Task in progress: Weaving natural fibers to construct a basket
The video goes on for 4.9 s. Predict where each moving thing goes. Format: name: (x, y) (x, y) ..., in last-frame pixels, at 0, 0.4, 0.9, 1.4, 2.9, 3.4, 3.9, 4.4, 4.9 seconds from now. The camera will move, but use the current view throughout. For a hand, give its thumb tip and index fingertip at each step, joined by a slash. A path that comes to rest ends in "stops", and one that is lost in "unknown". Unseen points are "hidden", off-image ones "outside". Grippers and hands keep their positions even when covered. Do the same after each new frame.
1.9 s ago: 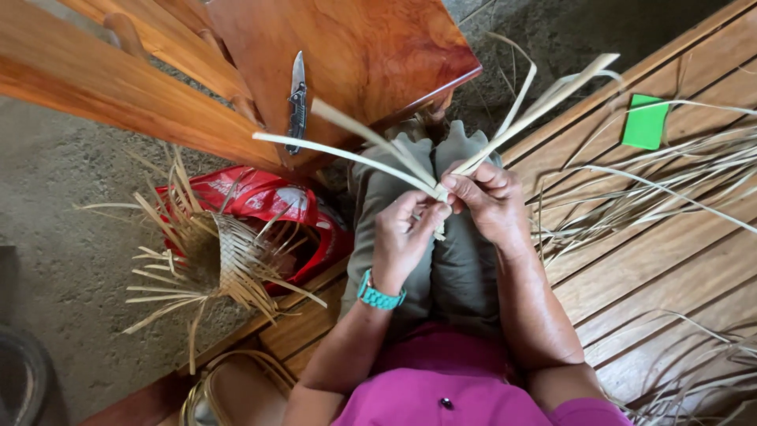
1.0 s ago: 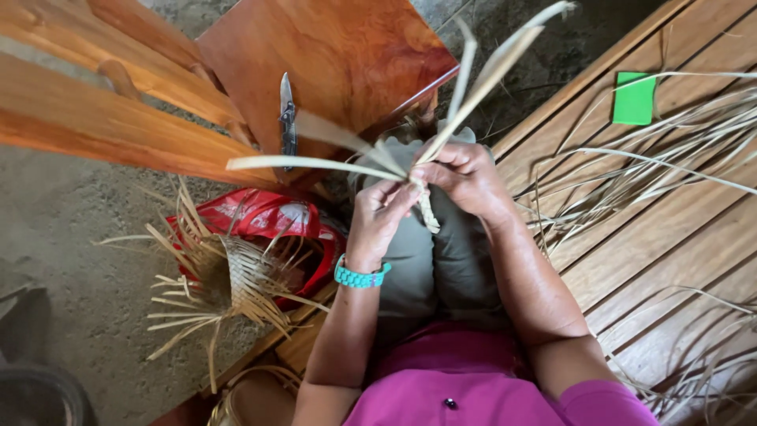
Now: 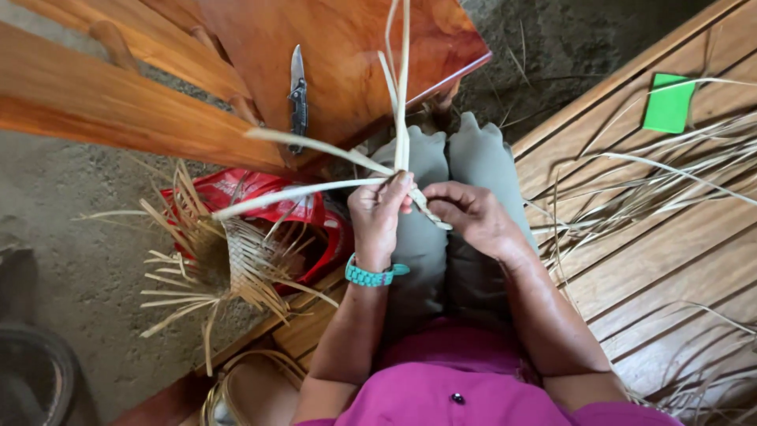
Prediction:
left hand: (408, 178)/(409, 177) (396, 177)/(400, 173) (394, 179)/(399, 172) (400, 180)/(402, 175) (409, 190)/(400, 178) (408, 186)/(412, 183) (409, 186)/(415, 182) (406, 195)/(402, 187) (390, 197)/(395, 196)
right hand: (429, 205)/(418, 199) (426, 229)/(427, 209) (422, 208)/(421, 201) (409, 204)/(410, 189) (403, 172)/(401, 175) (414, 178)/(412, 174) (414, 176)/(413, 180) (424, 175)/(419, 178) (425, 179)/(420, 178)

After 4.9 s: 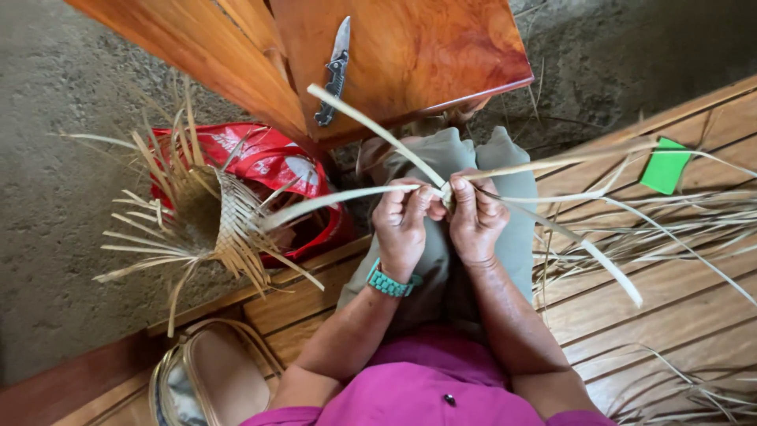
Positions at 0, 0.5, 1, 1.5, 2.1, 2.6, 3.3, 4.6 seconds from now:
left hand: (425, 187)/(429, 186) (430, 190)/(427, 180) (422, 187)/(429, 188) (435, 193)/(437, 194) (433, 193)/(438, 193) (435, 191)/(439, 190) (433, 193)/(439, 198) (434, 194)/(441, 198)
right hand: (461, 177)/(457, 175) (454, 179)/(450, 178) (451, 182)/(445, 185) (452, 196)/(443, 189) (467, 186)/(458, 186) (466, 188)/(458, 177) (465, 171)/(463, 183) (470, 174)/(470, 176)

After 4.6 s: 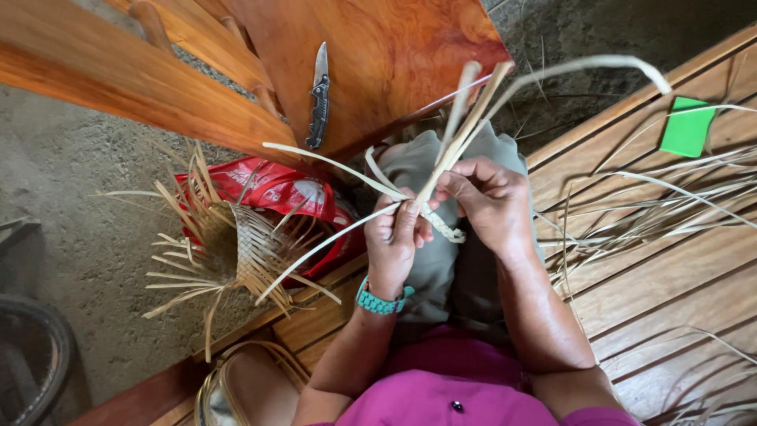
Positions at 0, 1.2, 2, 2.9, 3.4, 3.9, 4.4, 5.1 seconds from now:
braid of pale palm strips: (421, 205) (415, 200) (409, 202) (423, 206) (428, 218) (419, 219) (408, 195) (415, 192)
left hand: (413, 200)/(420, 202) (416, 203)/(413, 196) (409, 197)/(408, 190) (420, 206)/(424, 210) (422, 208)/(425, 233) (417, 220)/(414, 194) (403, 213)/(403, 195) (408, 186)/(413, 183)
right hand: (440, 176)/(440, 178) (424, 198)/(426, 199) (424, 214)/(411, 193) (423, 207)/(421, 197) (423, 221)/(431, 240) (417, 219)/(410, 225) (410, 196)/(410, 201) (409, 203)/(418, 185)

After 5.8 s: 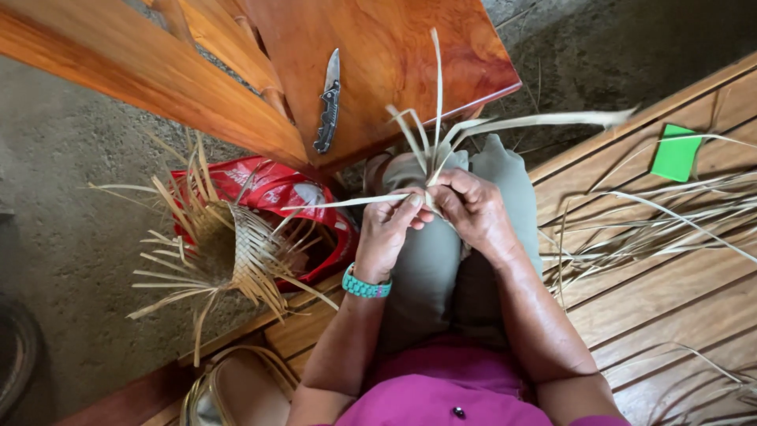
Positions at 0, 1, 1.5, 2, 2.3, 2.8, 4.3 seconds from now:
right hand: (429, 190)/(426, 188) (440, 193)/(443, 191) (448, 237)/(436, 224) (443, 197)/(445, 204) (440, 204)/(435, 199) (440, 217)/(430, 201) (436, 231)/(422, 220)

